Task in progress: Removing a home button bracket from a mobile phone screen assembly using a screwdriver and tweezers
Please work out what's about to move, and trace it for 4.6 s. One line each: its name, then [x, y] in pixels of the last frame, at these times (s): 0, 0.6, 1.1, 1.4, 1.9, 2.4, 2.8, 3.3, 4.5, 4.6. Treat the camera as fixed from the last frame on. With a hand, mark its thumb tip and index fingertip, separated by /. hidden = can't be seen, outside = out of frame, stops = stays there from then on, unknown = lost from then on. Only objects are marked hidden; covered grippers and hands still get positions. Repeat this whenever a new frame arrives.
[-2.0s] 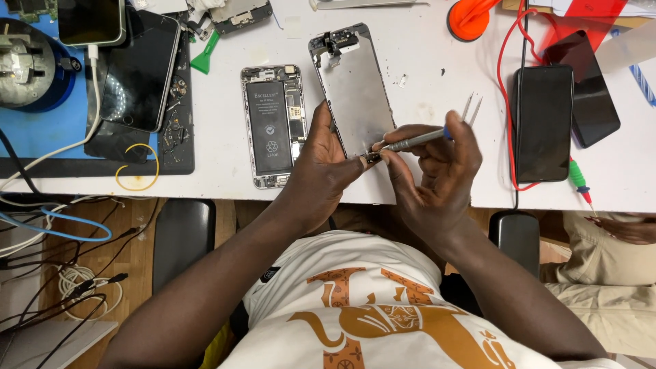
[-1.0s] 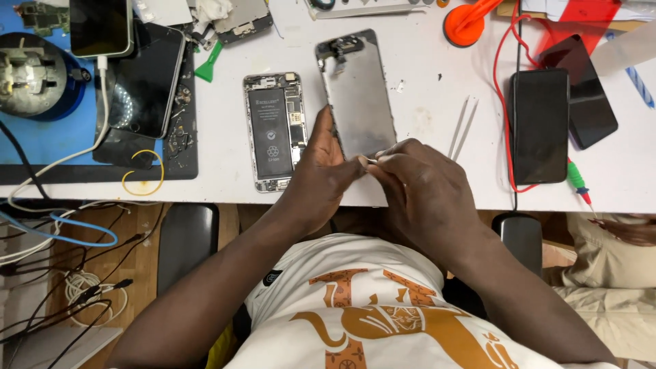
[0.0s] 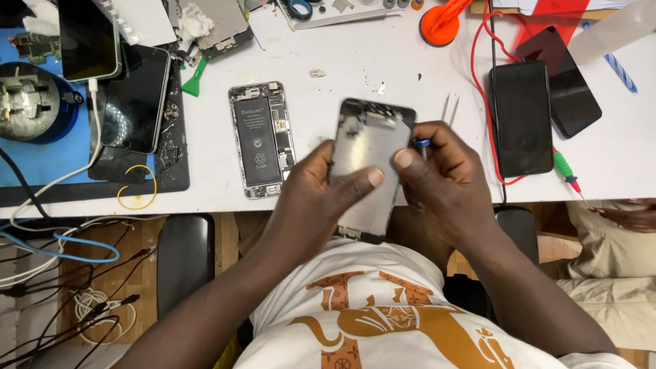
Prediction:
phone screen assembly with silver backplate: [369, 169] [365, 196] [368, 202] [367, 210] [369, 216] [369, 219] stops
silver screwdriver with blue cap: [422, 152] [408, 170] [416, 163] [419, 159] [429, 168] [427, 166] [422, 172] [417, 187] [417, 189] [418, 184]
left hand: [380, 173]/[376, 152] [373, 165]/[373, 164] [377, 171]/[383, 169] [363, 165]/[351, 196] [368, 184]/[353, 205] [370, 173]/[368, 150] [358, 164]/[361, 149] [360, 164]/[354, 163] [359, 173]/[362, 165] [359, 187]/[362, 159]
right hand: [402, 155]/[401, 148] [391, 174]/[403, 189] [391, 164]/[394, 173] [392, 164]/[395, 142] [396, 160]/[403, 156] [395, 160]/[399, 158] [395, 168]/[390, 167] [381, 185]/[378, 177] [385, 186]/[372, 166] [390, 186]/[384, 165]

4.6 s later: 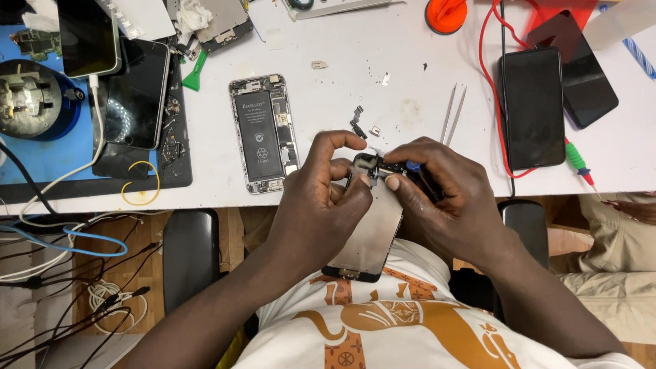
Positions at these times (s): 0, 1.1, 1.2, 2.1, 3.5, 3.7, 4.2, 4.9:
phone screen assembly with silver backplate: [371, 218] [363, 218] [360, 217] [345, 215] [356, 219] [357, 220] [361, 220] [363, 220]
silver screwdriver with blue cap: [423, 179] [432, 146] [465, 128] hidden [485, 140] stops
long metal tweezers: [450, 125] [450, 125] [450, 125] [519, 137] [411, 237] [409, 237] [480, 168] [471, 179]
small black flex cable: [357, 123] [357, 123] [357, 123] [357, 123] [351, 166] [352, 170] [365, 172] [366, 180]
left hand: [363, 183]/[365, 153] [377, 168]/[372, 173] [371, 165]/[368, 169] [351, 168]/[350, 160] [358, 175]/[359, 155] [354, 173]/[358, 163] [362, 184]/[363, 159] [366, 194]/[364, 164]
right hand: [395, 181]/[388, 160] [421, 155]/[426, 125] [471, 139]/[455, 113] [492, 137]/[507, 124] [399, 231]/[394, 223] [399, 234]/[396, 227] [467, 182]/[482, 162] [447, 190]/[463, 178]

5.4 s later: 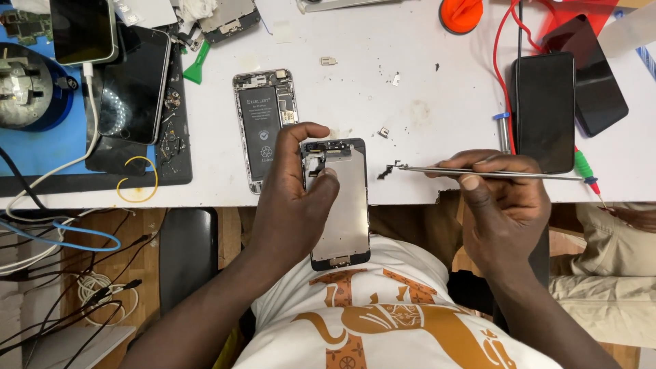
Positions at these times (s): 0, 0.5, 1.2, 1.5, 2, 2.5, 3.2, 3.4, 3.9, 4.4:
phone screen assembly with silver backplate: [337, 204] [346, 219] [354, 236] [350, 228] [348, 225] [353, 228] stops
long metal tweezers: [492, 173] [487, 166] [440, 104] [417, 101] [418, 107] [464, 178] [461, 187] [461, 187] [482, 194] [474, 193]
small black flex cable: [388, 170] [384, 172] [384, 172] [384, 172] [384, 172] [357, 167] [354, 169] [354, 169] [360, 172] [362, 174]
left hand: [324, 180]/[326, 141] [338, 161]/[348, 161] [374, 189]/[373, 196] [362, 180]/[365, 183] [356, 176]/[361, 178] [359, 177]/[359, 178] [359, 178]/[361, 176] [361, 178]/[363, 176] stops
right hand: [466, 179]/[484, 171] [465, 173]/[477, 163] [406, 115]/[416, 102] [387, 115]/[396, 102] [389, 119]/[399, 107] [426, 180]/[446, 172] [422, 184]/[437, 179] [422, 183]/[438, 180] [435, 191]/[459, 187] [424, 191]/[450, 187]

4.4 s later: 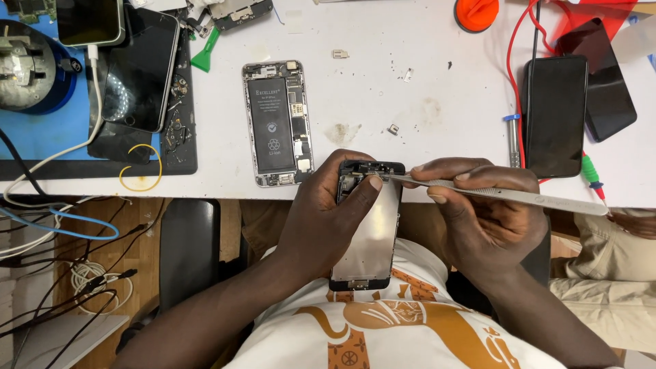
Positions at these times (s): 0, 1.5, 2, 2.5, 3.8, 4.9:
long metal tweezers: [492, 193] [498, 211] [496, 210] [506, 178] [493, 192] [498, 190]
left hand: [377, 177]/[375, 176] [372, 173]/[384, 179] [375, 177]/[387, 179] [376, 184]/[382, 163] [378, 190]/[375, 158] [377, 192]/[378, 174]
right hand: [440, 188]/[467, 186] [441, 200]/[478, 197] [439, 197]/[473, 195] [463, 176]/[491, 171] [440, 185]/[470, 181] [445, 190]/[476, 178]

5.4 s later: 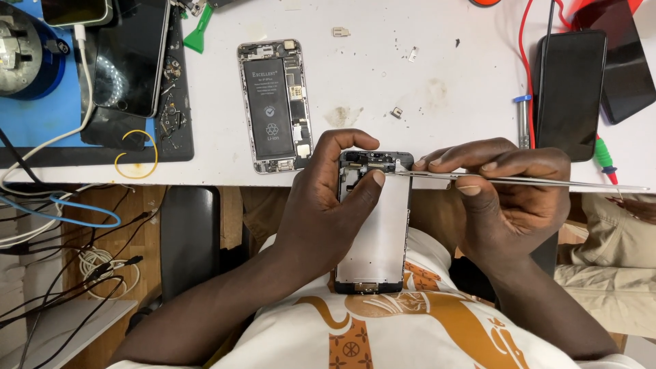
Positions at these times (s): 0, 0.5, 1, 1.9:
long metal tweezers: [515, 180] [517, 184] [511, 181] [547, 168]
right hand: [465, 179]/[496, 168] [460, 186]/[490, 173] [458, 185]/[487, 171] [500, 171]/[522, 160]

